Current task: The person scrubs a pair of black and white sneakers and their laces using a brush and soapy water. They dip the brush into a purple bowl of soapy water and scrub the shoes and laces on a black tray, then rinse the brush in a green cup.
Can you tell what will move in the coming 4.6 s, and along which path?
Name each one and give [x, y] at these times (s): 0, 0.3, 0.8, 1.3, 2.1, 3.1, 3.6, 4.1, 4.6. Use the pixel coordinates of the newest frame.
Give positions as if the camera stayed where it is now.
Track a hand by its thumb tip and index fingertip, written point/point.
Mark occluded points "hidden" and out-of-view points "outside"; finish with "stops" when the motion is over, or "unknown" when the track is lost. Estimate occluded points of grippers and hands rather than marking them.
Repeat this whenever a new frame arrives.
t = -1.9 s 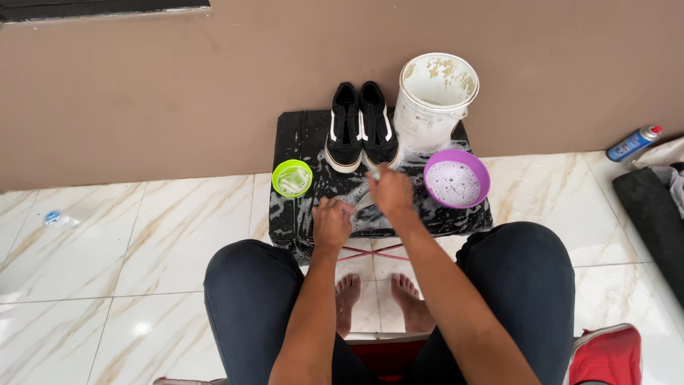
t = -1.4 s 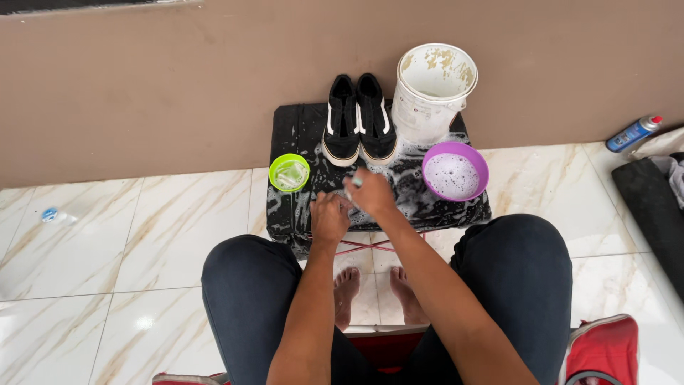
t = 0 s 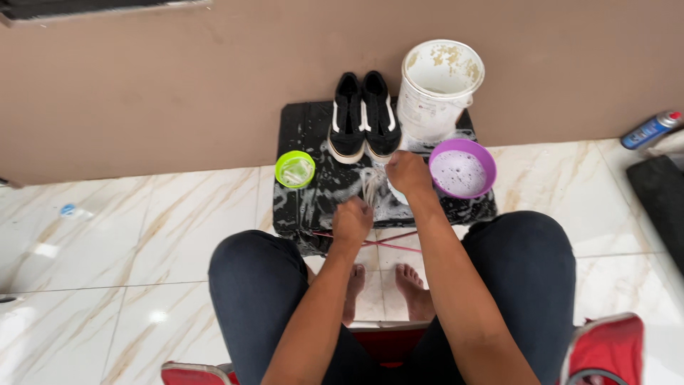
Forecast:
pale green scrub brush: [397, 191] [403, 196] [404, 206] [365, 164] [357, 180] [354, 186] [375, 172] [386, 165] [393, 149]
bunched white shoelace: [370, 187] [368, 199] [351, 190] [352, 192] [347, 198] [343, 198] [360, 193] stops
left hand: [370, 210]/[366, 210] [372, 189]/[389, 184] [345, 184]/[343, 183] [346, 197]/[342, 192] [346, 198]/[344, 197] [345, 201]/[343, 203] stops
right hand: [387, 164]/[389, 165] [395, 172]/[399, 177] [365, 199]/[371, 193] [354, 172]/[361, 159] [345, 182]/[354, 177] [341, 188]/[353, 175] [367, 173]/[378, 162] [378, 162]/[390, 157] [378, 144]/[391, 146]

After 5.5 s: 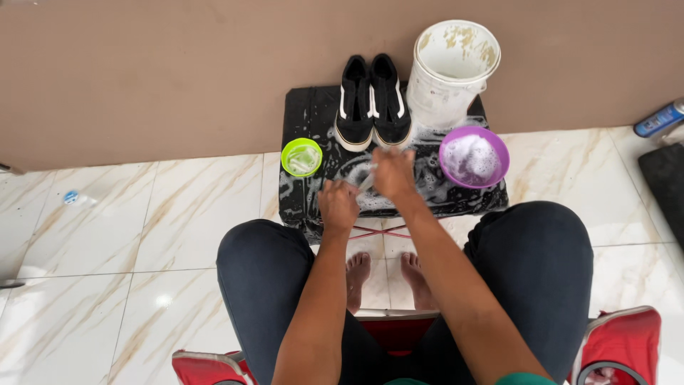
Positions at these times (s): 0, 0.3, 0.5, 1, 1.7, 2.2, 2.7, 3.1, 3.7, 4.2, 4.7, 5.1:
pale green scrub brush: [376, 167] [356, 180] [383, 160] [364, 180] [357, 176] [373, 167] [368, 171] [365, 174] [359, 179] [373, 170] stops
bunched white shoelace: [364, 185] [367, 182] [369, 179] hidden hidden [362, 183] [373, 183] [375, 184] [353, 194] [364, 190] [370, 183] [365, 187]
right hand: [371, 171]/[375, 165] [347, 183]/[353, 177] [380, 160]/[387, 153] [357, 186]/[360, 177] [348, 178]/[355, 169] [364, 170]/[373, 156] [390, 158]/[394, 140] [395, 155]/[402, 144] [347, 180]/[356, 173] [365, 172]/[370, 163] [386, 159]/[386, 150] [367, 170]/[372, 165]

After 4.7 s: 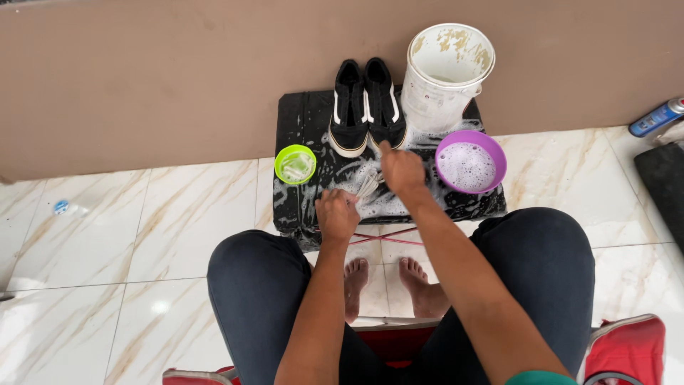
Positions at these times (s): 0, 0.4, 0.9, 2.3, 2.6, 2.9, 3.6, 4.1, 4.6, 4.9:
pale green scrub brush: [370, 172] [370, 170] hidden [350, 185] [368, 169] [398, 170] [466, 174] [464, 169] stops
left hand: [355, 202]/[353, 203] [353, 201]/[352, 202] [355, 199]/[351, 202] [349, 202]/[346, 204] [351, 200]/[348, 202] [353, 201]/[349, 203] [355, 178]/[371, 185] [354, 178]/[358, 181] [352, 188]/[352, 185] [351, 187]/[349, 178]
right hand: [382, 161]/[383, 152] [364, 173]/[369, 168] [380, 160]/[382, 150] [343, 189]/[347, 183] [361, 171]/[366, 162] [378, 161]/[378, 152] [446, 163]/[451, 161] [352, 210]/[372, 211] [383, 183]/[376, 175] [464, 132]/[470, 134]

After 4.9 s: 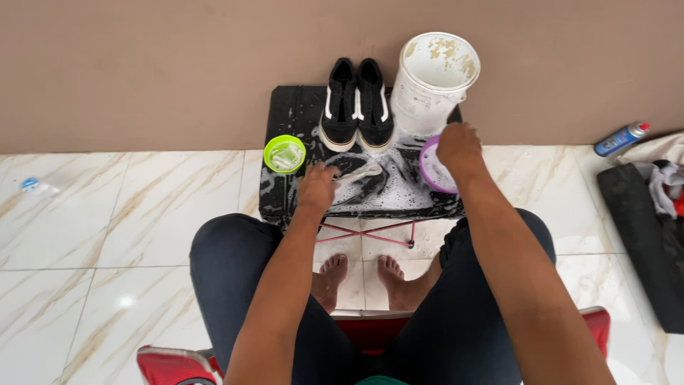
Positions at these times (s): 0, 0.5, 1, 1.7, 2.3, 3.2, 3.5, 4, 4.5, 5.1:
pale green scrub brush: [438, 166] [438, 162] [375, 152] [347, 171] [366, 154] [347, 175] [347, 185] [350, 172] [358, 171] [438, 165]
bunched white shoelace: [358, 174] [358, 171] [353, 177] [336, 182] [350, 179] [337, 187] [337, 187] [338, 186] [350, 184] [360, 177]
left hand: [338, 182]/[337, 172] [334, 181]/[335, 178] [341, 179]/[337, 175] [333, 183]/[332, 187] [338, 185]/[335, 189] [336, 188]/[334, 194] [338, 190]/[335, 195] [339, 190]/[336, 195] [341, 191]/[337, 196] [346, 192]/[337, 189]
right hand: [448, 136]/[454, 139] [434, 174]/[443, 159] [372, 160]/[376, 154] [335, 177]/[341, 168] [352, 154]/[363, 152] [335, 178]/[344, 168] [339, 165]/[345, 165] [336, 173]/[343, 168] [356, 167]/[360, 156] [432, 152]/[445, 146]

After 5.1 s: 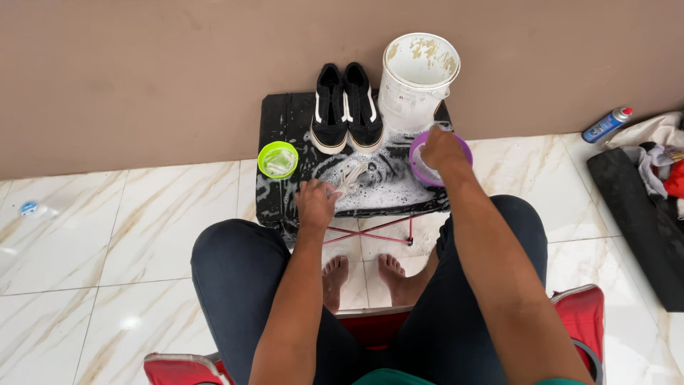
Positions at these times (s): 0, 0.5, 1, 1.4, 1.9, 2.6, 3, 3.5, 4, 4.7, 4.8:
pale green scrub brush: [427, 160] [436, 162] [436, 162] [436, 162] [430, 162] [421, 161] [381, 151] [340, 172] [337, 172] [357, 157] [342, 174]
bunched white shoelace: [352, 178] [339, 186] [343, 179] [347, 178] [351, 183] [354, 180] [358, 179] [331, 187] [336, 185] [344, 183] [332, 187]
left hand: [339, 194]/[331, 191] [333, 191]/[323, 181] [331, 176]/[330, 177] [336, 180]/[331, 185] [328, 188]/[324, 182] [332, 189]/[333, 185] [338, 186]/[336, 185] [329, 190]/[329, 191] stops
right hand: [421, 148]/[433, 141] [345, 199]/[336, 180] [355, 175]/[348, 177] [359, 166]/[359, 175] [409, 142]/[415, 126] [414, 171]/[437, 149] [375, 158]/[383, 154] [328, 178]/[340, 176] [327, 175]/[337, 174] [348, 163]/[359, 160] [333, 181]/[341, 176]

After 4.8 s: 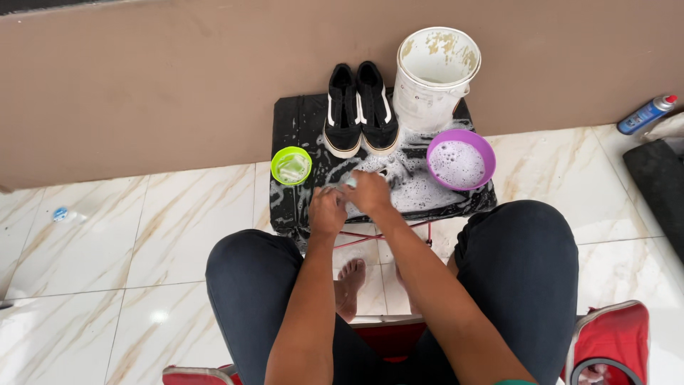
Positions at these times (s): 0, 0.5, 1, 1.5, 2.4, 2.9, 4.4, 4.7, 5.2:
pale green scrub brush: [351, 183] [369, 165] [376, 158] [368, 161] [346, 176] [350, 178] [354, 170] [373, 156] [348, 176]
bunched white shoelace: [342, 194] [358, 187] [358, 187] [353, 188] [342, 197] [341, 193] [340, 190] [357, 186] [340, 194]
right hand: [342, 188]/[350, 182] [364, 170]/[373, 165] [372, 162]/[384, 156] [357, 167]/[373, 167] [337, 178]/[347, 176] [340, 182]/[352, 181] [339, 177]/[354, 171] [369, 160]/[380, 156] [342, 178]/[350, 171]

